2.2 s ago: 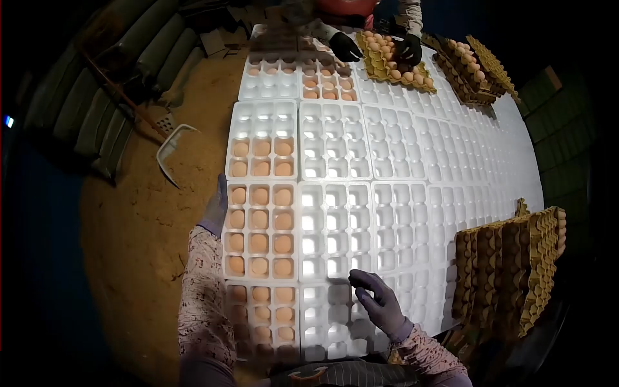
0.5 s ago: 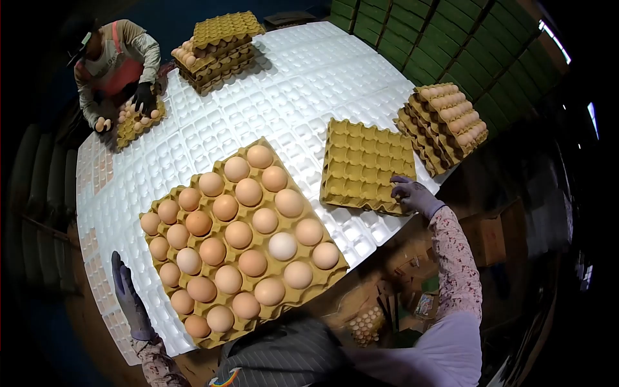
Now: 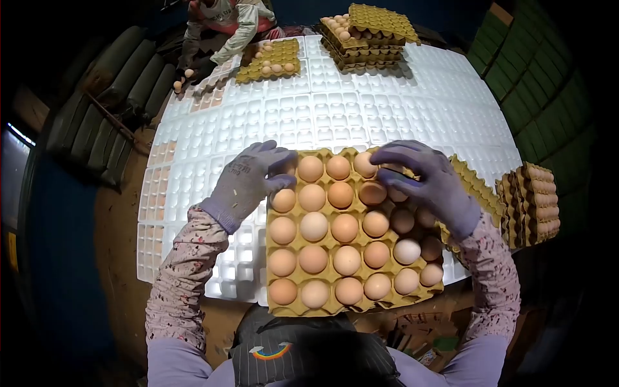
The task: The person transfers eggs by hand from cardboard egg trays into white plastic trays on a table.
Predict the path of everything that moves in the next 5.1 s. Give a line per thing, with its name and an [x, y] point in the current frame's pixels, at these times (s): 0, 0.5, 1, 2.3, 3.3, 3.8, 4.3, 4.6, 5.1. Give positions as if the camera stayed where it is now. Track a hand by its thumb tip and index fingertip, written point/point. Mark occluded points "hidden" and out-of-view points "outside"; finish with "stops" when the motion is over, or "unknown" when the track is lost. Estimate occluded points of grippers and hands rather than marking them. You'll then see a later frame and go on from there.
handful of brown eggs: [283, 172] [271, 191] [272, 202] [161, 275] hidden hidden hidden hidden hidden
handful of brown eggs: [382, 169] [321, 191] [322, 185] [184, 281] hidden hidden hidden hidden hidden
brown egg: hidden hidden hidden hidden hidden [241, 280] [241, 280] [237, 274] [266, 336]
left hand: [286, 175]/[286, 153] [281, 198]/[270, 177] [274, 225]/[278, 209] [166, 286]/[164, 274] [193, 263]/[193, 248] [213, 311]/[216, 306] [233, 290]/[236, 286] [236, 279]/[239, 276] [264, 322]/[271, 331]
right hand: [386, 178]/[381, 160] [302, 184]/[314, 171] [323, 211]/[312, 194] [182, 285]/[182, 278] [264, 341]/[272, 333] [262, 364]/[265, 360] [222, 322]/[224, 318] [225, 324]/[228, 320] [263, 343]/[269, 339]

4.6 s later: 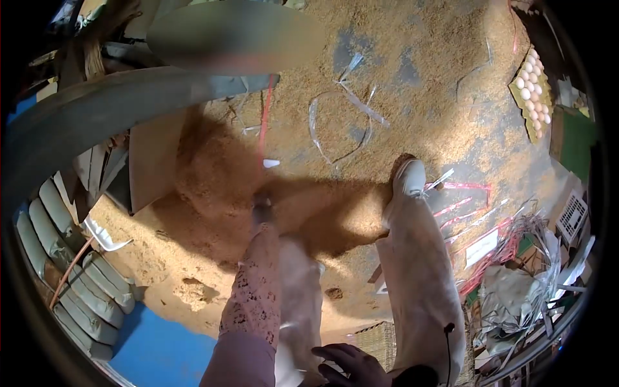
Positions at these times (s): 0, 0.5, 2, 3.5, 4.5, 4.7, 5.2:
right hand: [320, 372]/[315, 351] outside unknown

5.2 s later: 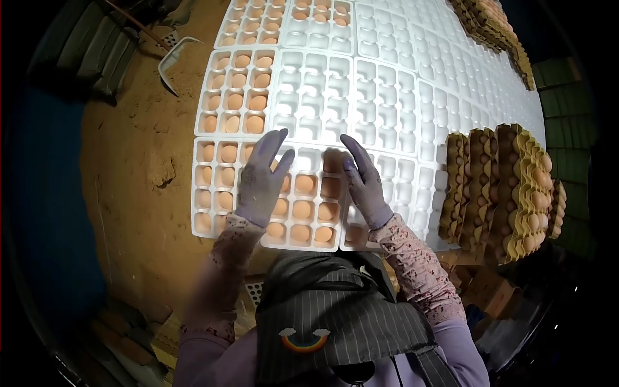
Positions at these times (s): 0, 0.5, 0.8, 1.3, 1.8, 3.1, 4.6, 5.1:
handful of brown eggs: hidden hidden [541, 182] [546, 166] [547, 175] [286, 123] hidden hidden
handful of brown eggs: hidden hidden hidden [566, 178] [554, 179] [336, 128] hidden hidden
handful of brown eggs: hidden hidden hidden hidden hidden hidden [554, 214] [560, 199]
handful of brown eggs: hidden hidden hidden hidden hidden hidden [553, 204] [566, 207]
left hand: [292, 157]/[286, 137] [502, 159]/[510, 139] [542, 188]/[545, 172] [551, 173]/[544, 157] [545, 189]/[545, 174] [300, 136]/[298, 118] [563, 206]/[552, 199] [560, 211]/[558, 201]
right hand: [345, 166]/[342, 141] [470, 295]/[449, 272] [555, 263]/[555, 246] [568, 173]/[563, 165] [554, 189]/[553, 178] [334, 140]/[331, 121] [556, 206]/[555, 189] [568, 207]/[563, 199]

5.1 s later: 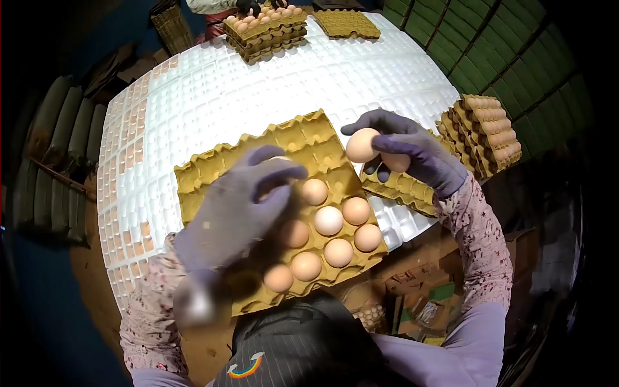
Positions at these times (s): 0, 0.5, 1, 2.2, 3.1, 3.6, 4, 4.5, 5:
handful of brown eggs: [274, 179] [198, 200] [126, 272] hidden hidden hidden hidden hidden hidden
handful of brown eggs: [375, 151] [362, 177] [116, 228] hidden hidden hidden hidden hidden hidden
handful of brown eggs: hidden hidden hidden hidden [250, 234] [276, 248] [278, 272] [136, 276] [109, 198]
handful of brown and white eggs: hidden hidden hidden hidden [381, 177] [371, 237] [341, 253] [152, 218] [123, 187]
left hand: [293, 195]/[290, 179] [162, 177]/[231, 185] [116, 264]/[132, 265] [127, 195]/[124, 186] [274, 234]/[268, 217] [290, 256]/[293, 234] [282, 282]/[286, 252] [108, 260]/[153, 262] [115, 201]/[111, 195]
right hand: [369, 148]/[359, 144] [363, 158]/[338, 158] [102, 214]/[121, 223] [122, 263]/[121, 252] [384, 197]/[381, 156] [371, 257]/[368, 222] [346, 260]/[345, 235] [131, 174]/[153, 210] [122, 194]/[124, 183]

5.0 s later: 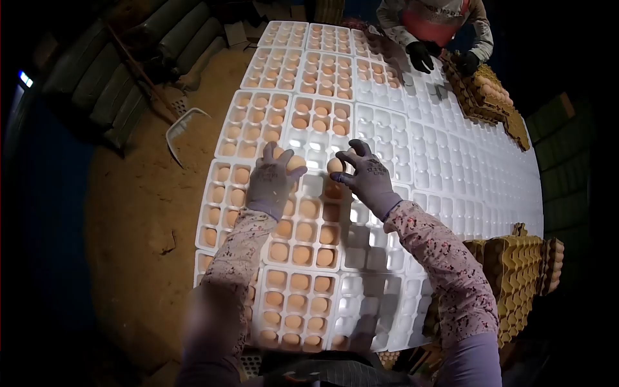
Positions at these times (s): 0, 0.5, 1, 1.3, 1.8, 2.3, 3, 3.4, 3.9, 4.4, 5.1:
yellow cardboard egg tray: hidden hidden hidden hidden hidden [501, 266] [555, 228] [306, 285] [234, 285] stops
yellow cardboard egg tray: [517, 290] [517, 290] [517, 290] [517, 290] [545, 268] [516, 264] [567, 229] [311, 293] [232, 286] stops
handful of brown eggs: [288, 160] [306, 125] hidden hidden hidden hidden hidden hidden hidden hidden hidden
handful of brown and white eggs: [339, 166] [340, 137] hidden hidden hidden hidden hidden hidden hidden hidden hidden
handful of brown eggs: hidden hidden hidden hidden hidden hidden hidden hidden hidden [505, 251] [511, 276]
handful of brown eggs: hidden hidden hidden hidden hidden hidden hidden hidden hidden [517, 254] [532, 271]
left hand: [302, 174]/[290, 157] [316, 127]/[313, 113] [343, 136]/[337, 116] [473, 293]/[474, 254] [558, 309]/[564, 274] [518, 307]/[517, 284] [501, 326]/[508, 305] [379, 348]/[364, 334] [337, 349]/[331, 338] [508, 254]/[508, 238] [508, 289]/[511, 277]
right hand: [336, 177]/[340, 161] [332, 138]/[335, 131] [367, 267]/[368, 237] [527, 324]/[539, 306] [554, 296]/[558, 286] [521, 290]/[525, 283] [553, 279]/[555, 269] [405, 336]/[395, 313] outside/[352, 368] [520, 256]/[519, 239] [532, 279]/[528, 268]

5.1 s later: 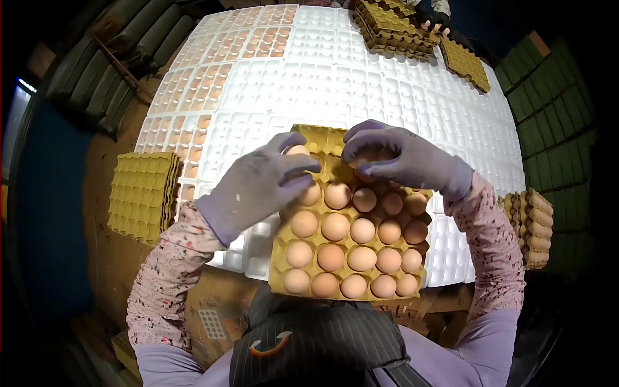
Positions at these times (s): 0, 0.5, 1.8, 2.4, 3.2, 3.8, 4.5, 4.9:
handful of brown eggs: [298, 160] [224, 185] [234, 89] hidden hidden hidden hidden hidden
handful of brown eggs: [366, 161] [347, 180] [252, 82] hidden hidden hidden hidden hidden
handful of brown eggs: hidden hidden hidden hidden [375, 130] [398, 167] [221, 125] [217, 119]
handful of brown eggs: hidden hidden hidden hidden [419, 152] [456, 163] [307, 105] [259, 95]
left hand: [299, 181]/[308, 165] [191, 165]/[235, 178] [239, 84]/[238, 75] [248, 83]/[249, 73] [390, 117]/[388, 125] [400, 180]/[399, 162] [220, 126]/[222, 128] [221, 122]/[220, 113]
right hand: [364, 175]/[353, 157] [355, 190]/[344, 171] [248, 85]/[251, 75] [330, 97]/[335, 84] [424, 156]/[423, 141] [463, 148]/[441, 150] [307, 88]/[309, 94] [258, 102]/[261, 98]

